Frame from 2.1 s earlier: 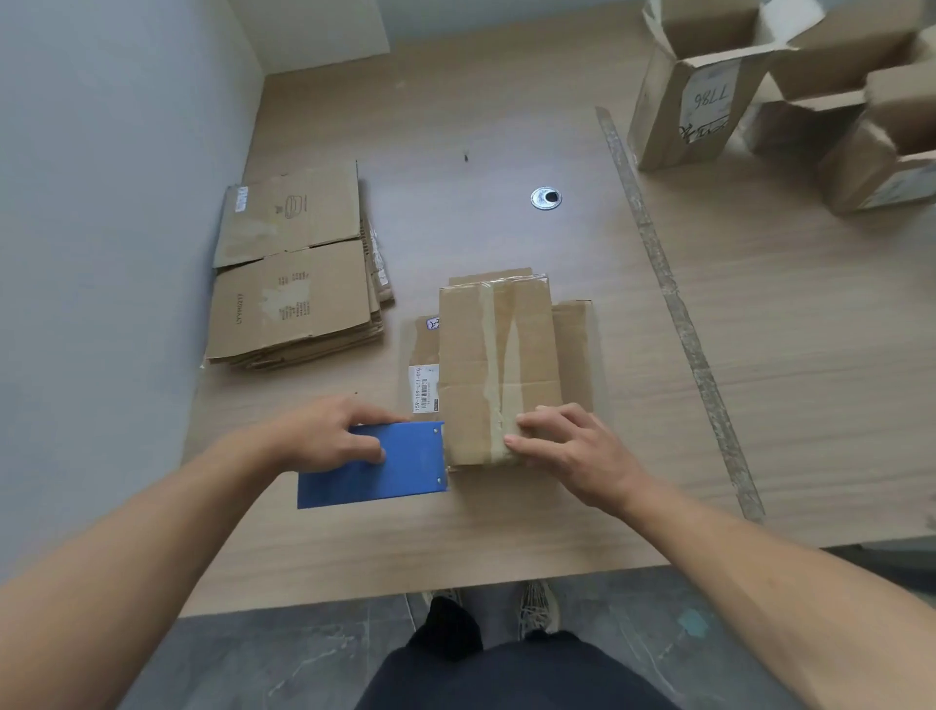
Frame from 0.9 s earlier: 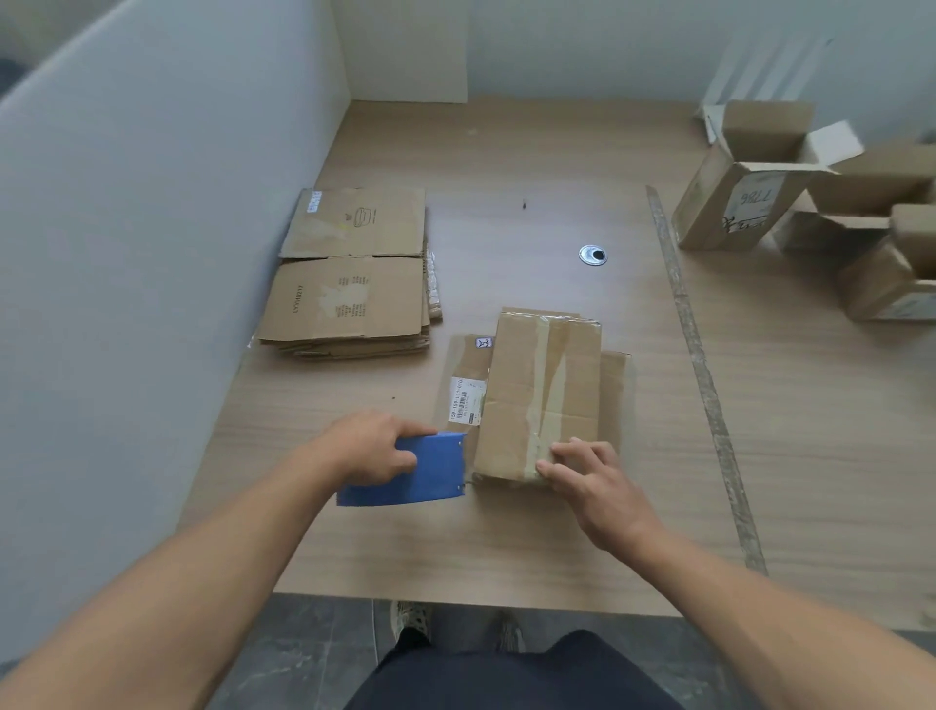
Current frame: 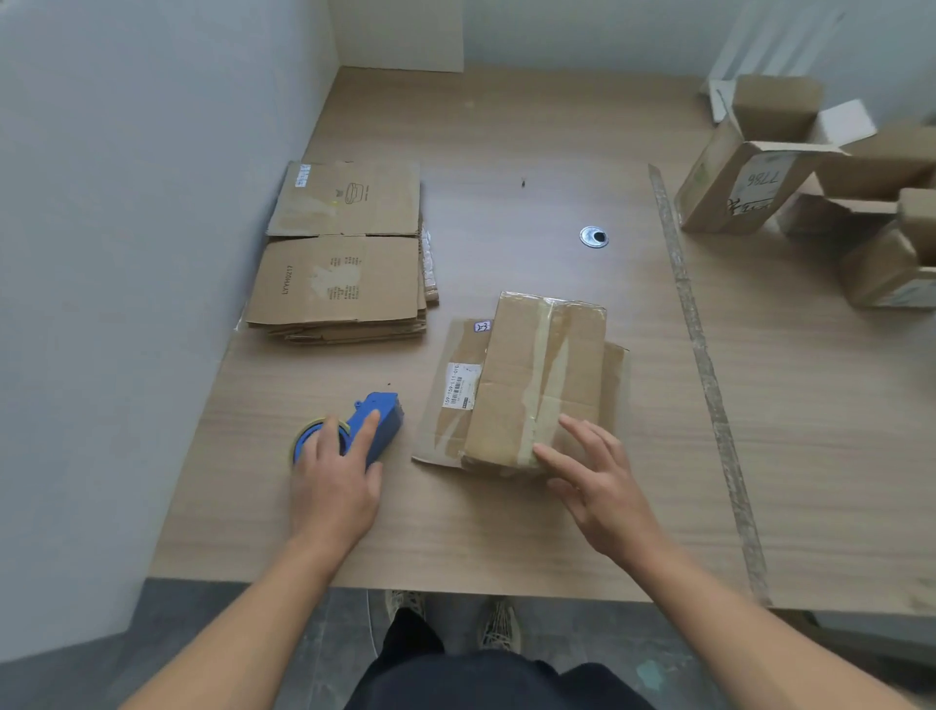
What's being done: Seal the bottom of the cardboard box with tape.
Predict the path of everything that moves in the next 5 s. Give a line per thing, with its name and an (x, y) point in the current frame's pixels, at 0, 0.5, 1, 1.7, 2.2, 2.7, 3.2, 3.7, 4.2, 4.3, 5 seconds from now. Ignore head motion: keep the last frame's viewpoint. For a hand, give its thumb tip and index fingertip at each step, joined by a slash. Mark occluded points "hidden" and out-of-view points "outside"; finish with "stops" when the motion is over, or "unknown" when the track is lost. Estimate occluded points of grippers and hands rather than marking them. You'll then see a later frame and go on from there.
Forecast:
taped cardboard box with barcode label: (535, 384) (541, 391) (541, 393) (558, 414) (558, 420) (539, 437) (528, 457) (527, 459) stops
left hand: (373, 467)/(367, 418) (468, 452)/(467, 429) (464, 452)/(460, 443) (480, 453)/(450, 429) (490, 449)/(450, 428) (469, 445)/(453, 424) (476, 455)/(458, 450) (437, 445)/(442, 478) (448, 437)/(451, 432) (447, 435)/(449, 437) (445, 435)/(435, 440)
right hand: (554, 483)/(538, 449) (565, 494)/(558, 464) (570, 493)/(554, 464) (546, 545)/(543, 493) (534, 545)/(533, 494) (586, 435)/(615, 387) (555, 438)/(618, 430) (595, 436)/(613, 429) (609, 438)/(620, 456) (610, 439)/(618, 453) (617, 444)/(622, 453)

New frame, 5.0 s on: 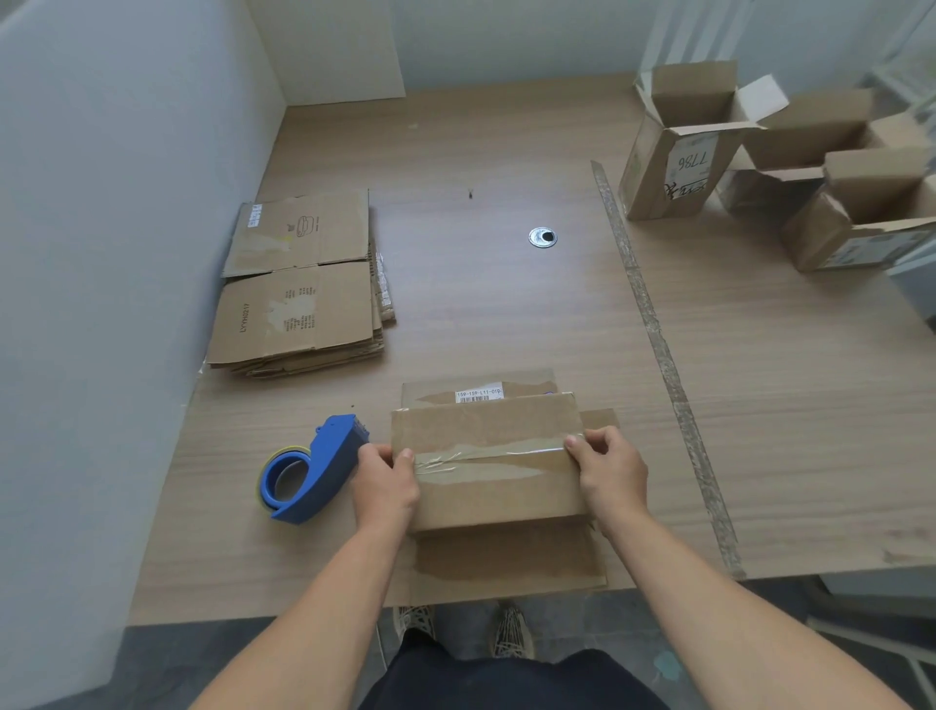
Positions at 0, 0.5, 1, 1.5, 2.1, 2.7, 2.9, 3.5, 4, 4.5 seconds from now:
taped cardboard box with barcode label: (490, 466) (491, 473) (491, 474) (497, 474) (506, 478) (506, 481) (506, 485) (503, 463) (506, 422) (514, 399)
left hand: (403, 448)/(394, 455) (428, 466)/(402, 468) (449, 460)/(410, 470) (408, 463)/(409, 474) (424, 470)/(409, 470) (426, 469)/(423, 481) (430, 472)/(424, 479) (430, 483)/(398, 458) (459, 412)/(406, 405) (408, 417)/(411, 415)
right hand: (570, 436)/(576, 444) (577, 463)/(588, 474) (549, 446)/(582, 448) (559, 444)/(579, 396) (573, 430)/(584, 407) (594, 509)/(594, 512) (597, 517)/(607, 544) (605, 487)/(607, 476) (579, 440)/(616, 410) (599, 409)/(611, 415)

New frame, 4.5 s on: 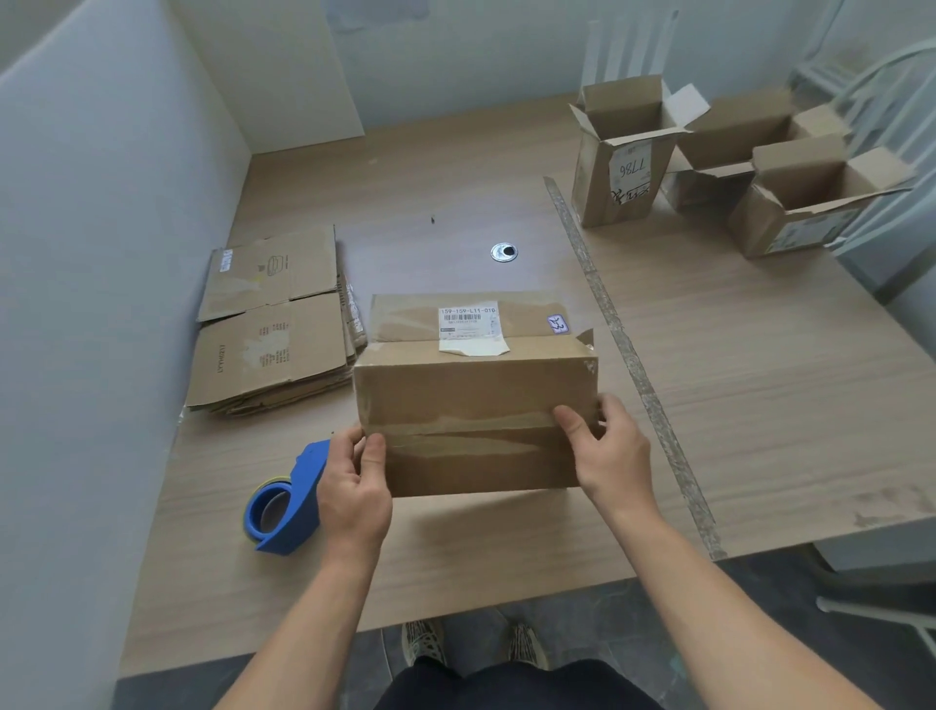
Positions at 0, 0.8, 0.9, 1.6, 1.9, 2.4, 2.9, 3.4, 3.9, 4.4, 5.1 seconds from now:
taped cardboard box with barcode label: (477, 405) (470, 387) (467, 383) (504, 417) (518, 454) (513, 454) (505, 451) (506, 457) (503, 458) (506, 461) (510, 461)
left hand: (376, 434)/(380, 432) (352, 396)/(370, 402) (341, 390)/(360, 401) (379, 466)/(402, 453) (378, 477)/(406, 489) (467, 468)/(431, 425) (371, 463)/(352, 449) (413, 504)/(429, 479) (440, 493)/(431, 459) (456, 543)/(447, 533) (438, 542)/(445, 525)
right hand: (557, 406)/(571, 411) (587, 373)/(580, 389) (602, 351)/(578, 375) (586, 457)/(589, 425) (622, 492)/(611, 482) (575, 444)/(583, 412) (606, 463)/(613, 411) (606, 468)/(594, 419) (577, 432)/(577, 390) (524, 391)/(525, 365) (524, 400)/(525, 386)

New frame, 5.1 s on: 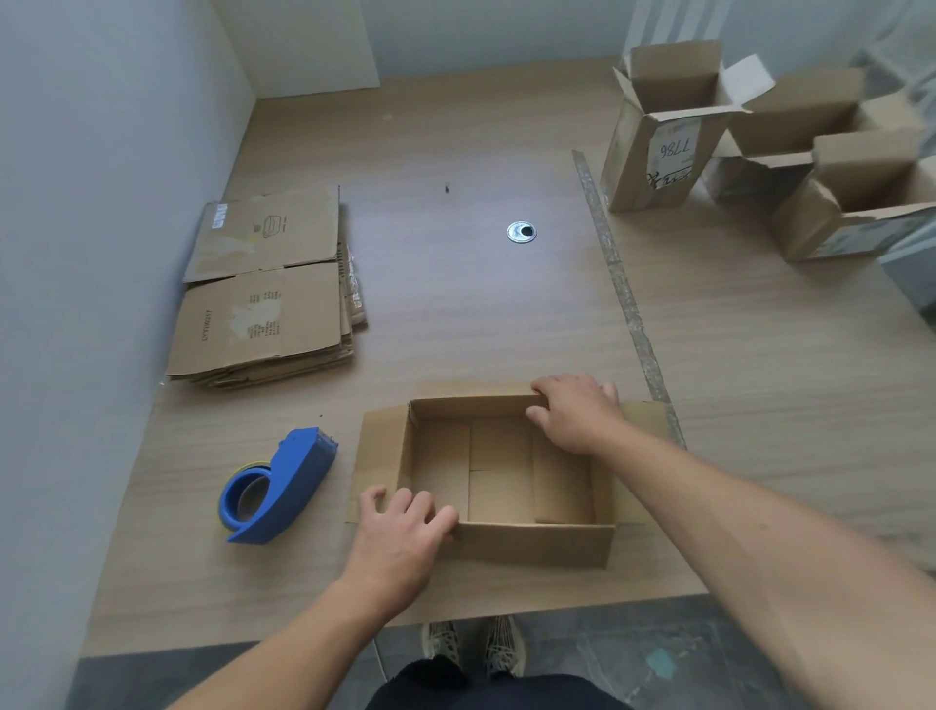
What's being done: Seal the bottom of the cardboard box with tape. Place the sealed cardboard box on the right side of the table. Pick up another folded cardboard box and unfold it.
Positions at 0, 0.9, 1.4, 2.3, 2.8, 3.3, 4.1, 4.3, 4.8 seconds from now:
taped cardboard box with barcode label: (509, 471) (537, 425) (640, 349) (657, 273) (663, 265) (678, 246) stops
left hand: (424, 546)/(433, 530) (426, 481)/(427, 468) (516, 365)/(513, 354) (616, 289)/(611, 278) (602, 301)/(596, 291) (489, 311)/(482, 305) (202, 375)/(205, 362) (222, 374)/(222, 348) (235, 381)/(250, 349)
right hand: (529, 402)/(531, 385) (514, 515)/(514, 475) (630, 414)/(632, 376) (691, 306)/(688, 279) (695, 291)/(677, 261) (585, 279)/(594, 281) (300, 340)/(319, 336) (300, 359)/(319, 358) (304, 356)/(317, 371)

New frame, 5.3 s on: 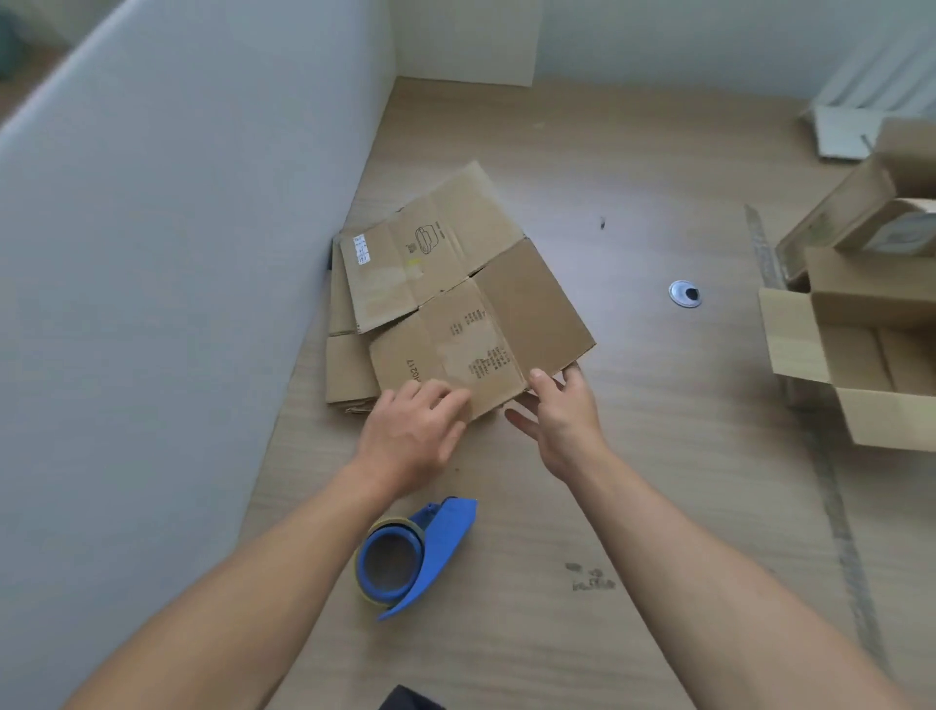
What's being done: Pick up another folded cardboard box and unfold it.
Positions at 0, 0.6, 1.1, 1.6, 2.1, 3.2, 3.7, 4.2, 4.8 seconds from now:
cardboard box with printed logo: (456, 290) (620, 419) (718, 515) (698, 521) (678, 514) (731, 580) (728, 574) (698, 552) (708, 559)
left hand: (458, 423)/(459, 401) (501, 380)/(413, 324) (614, 509)/(545, 430) (559, 538)/(537, 506) (525, 541)/(534, 506) (625, 595)/(646, 527) (597, 566)/(631, 564) (624, 586)/(646, 574) (720, 608)/(702, 491)
right hand: (535, 374)/(530, 356) (853, 477)/(841, 452) outside outside outside/(912, 503) (890, 619)/(856, 583) (875, 513)/outside (930, 465)/(927, 479) (847, 480)/(829, 435)

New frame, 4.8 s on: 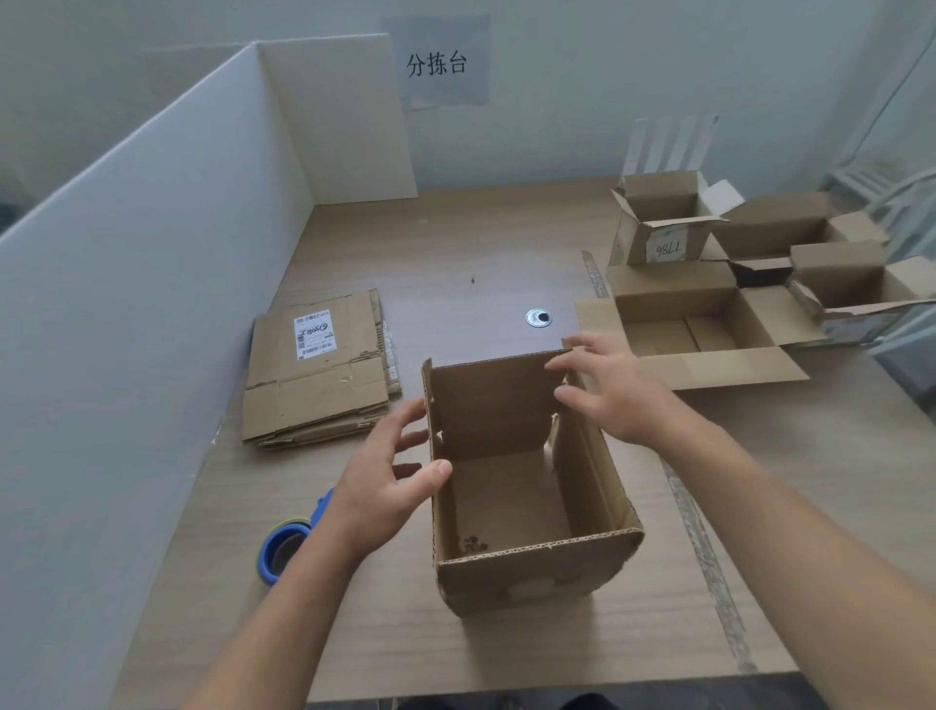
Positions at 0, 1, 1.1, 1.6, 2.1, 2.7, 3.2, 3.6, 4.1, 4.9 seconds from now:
cardboard box with printed logo: (519, 486) (532, 492) (527, 493) (527, 498) (525, 501) (508, 496) (505, 493) (493, 485) (484, 530) (497, 492)
left hand: (443, 464)/(431, 395) (513, 523)/(515, 470) (516, 564)/(521, 512) (466, 496)/(452, 399) (485, 468)/(457, 390) (494, 518)/(479, 461) (487, 517)/(475, 463) (483, 529)/(469, 469) (459, 573)/(457, 485) (509, 572)/(482, 467)
right hand: (557, 386)/(546, 362) (540, 414)/(542, 430) (540, 416)/(549, 436) (562, 395)/(545, 375) (516, 422)/(527, 446) (518, 468)/(523, 436) (513, 477)/(506, 450) (489, 457)/(479, 438) (457, 503)/(441, 484) (552, 469)/(548, 457)

